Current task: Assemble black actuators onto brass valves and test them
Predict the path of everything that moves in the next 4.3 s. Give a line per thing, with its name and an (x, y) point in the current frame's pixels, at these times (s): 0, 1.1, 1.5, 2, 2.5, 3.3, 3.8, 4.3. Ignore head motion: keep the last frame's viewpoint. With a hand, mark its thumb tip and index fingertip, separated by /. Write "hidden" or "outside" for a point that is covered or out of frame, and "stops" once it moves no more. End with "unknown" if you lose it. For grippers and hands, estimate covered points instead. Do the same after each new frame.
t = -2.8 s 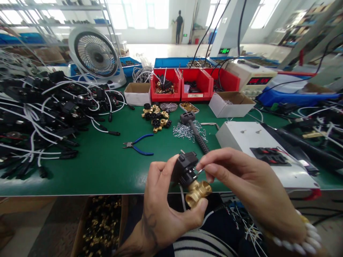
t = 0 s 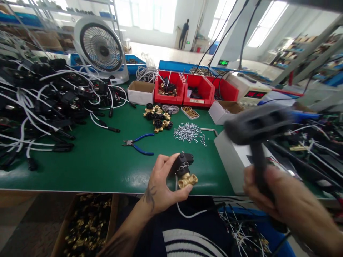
black actuator with brass valve: (184, 170) (182, 172) (184, 171) (188, 173) (189, 177) (191, 174) stops
black rubber mallet: (257, 146) (209, 170) (218, 164) (209, 159) (193, 160) (224, 172) (254, 172) (249, 162)
small metal retaining clip: (184, 166) (184, 168) (184, 169) (189, 170) (190, 171) (191, 172) (193, 171) (193, 171)
left hand: (188, 185)/(181, 154) (189, 186)/(183, 155) (190, 186)/(183, 155) (192, 185)/(183, 163) (192, 186)/(186, 169) (196, 187)/(187, 156) (197, 188)/(189, 157) (195, 186)/(187, 172)
right hand: (252, 171)/(247, 190) (229, 185)/(242, 203) (229, 183)/(241, 202) (204, 189)/(197, 167) (195, 189)/(187, 169) (246, 181)/(255, 206) (251, 182)/(259, 211) (240, 184)/(228, 180)

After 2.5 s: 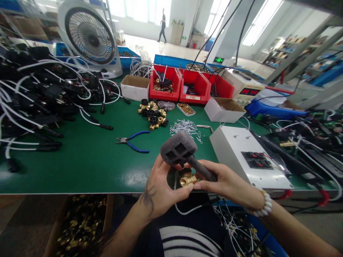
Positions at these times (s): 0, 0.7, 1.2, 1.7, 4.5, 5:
black rubber mallet: (189, 158) (221, 169) (251, 168) (246, 158) (261, 160) (219, 172)
left hand: (188, 183)/(182, 167) (192, 184)/(183, 153) (193, 185)/(185, 154) (191, 183)/(183, 170) (192, 183)/(184, 173) (192, 184)/(184, 175)
right hand: (192, 186)/(183, 167) (242, 178)/(249, 201) (247, 178)/(253, 205) (236, 181)/(224, 176) (241, 176)/(252, 200) (233, 182)/(243, 200)

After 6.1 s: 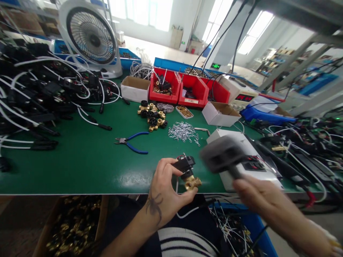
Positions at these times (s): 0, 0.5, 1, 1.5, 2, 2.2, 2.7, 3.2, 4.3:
black actuator with brass valve: (186, 171) (186, 172) (183, 171) (185, 171) (183, 171) (183, 169) (195, 170) (229, 179) (211, 171)
black rubber mallet: (232, 167) (236, 167) (208, 177) (248, 166) (211, 175) (207, 176) (195, 152) (207, 145) (207, 145)
small metal retaining clip: hidden hidden hidden hidden hidden hidden hidden (231, 184) (212, 180)
left hand: (190, 186)/(182, 177) (189, 185)/(181, 176) (189, 185)/(181, 176) (189, 185)/(179, 175) (188, 184)/(179, 176) (188, 184)/(179, 175) (198, 186)/(188, 164) (219, 182)/(226, 184) (209, 160)/(202, 155)
right hand: (232, 179)/(235, 198) (228, 181)/(232, 197) (218, 188)/(227, 203) (230, 177)/(230, 193) (217, 185)/(224, 199) (217, 180)/(224, 197) (207, 163)/(202, 150) (239, 178)/(224, 152) (231, 169)/(219, 150)

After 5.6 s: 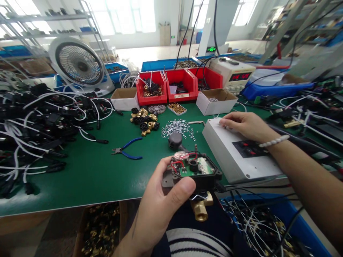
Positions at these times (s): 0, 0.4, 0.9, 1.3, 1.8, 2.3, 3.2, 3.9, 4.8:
black actuator with brass valve: (193, 181) (192, 181) (195, 184) (194, 186) (194, 187) (190, 175) (185, 178) (184, 180) (181, 173)
small metal retaining clip: (199, 196) hidden hidden hidden hidden (191, 180) hidden hidden hidden
left hand: (194, 169)/(188, 155) (209, 186)/(189, 160) (212, 198)/(188, 160) (211, 202)/(190, 162) (211, 203)/(188, 163) (176, 161)/(189, 160) (169, 161)/(190, 163) (166, 161)/(189, 167) (165, 160)/(185, 158)

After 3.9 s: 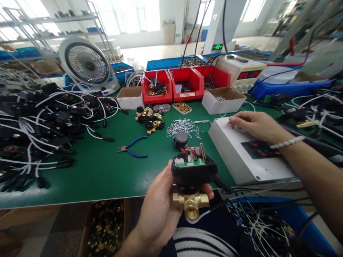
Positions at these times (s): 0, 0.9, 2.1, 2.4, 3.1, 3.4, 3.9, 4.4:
black actuator with brass valve: (192, 180) (189, 173) (189, 171) (174, 183) (174, 189) (172, 189) (177, 178) (191, 173)
left hand: (173, 161)/(197, 167) (172, 159)/(193, 158) (171, 160)/(191, 159) (180, 165)/(193, 168) (175, 169)/(202, 166) (174, 162)/(204, 166) (174, 157)/(194, 160) (185, 159)/(181, 151)
right hand: (226, 118)/(230, 125) (224, 121)/(230, 125) (225, 123)/(230, 125) (220, 125)/(227, 126) (226, 121)/(228, 125) (227, 122)/(228, 125) (225, 120)/(228, 124) (244, 203)/(234, 196)

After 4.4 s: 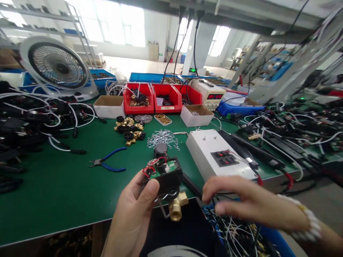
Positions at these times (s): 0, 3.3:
right hand: (212, 208)/(205, 202) (294, 232)/(292, 234)

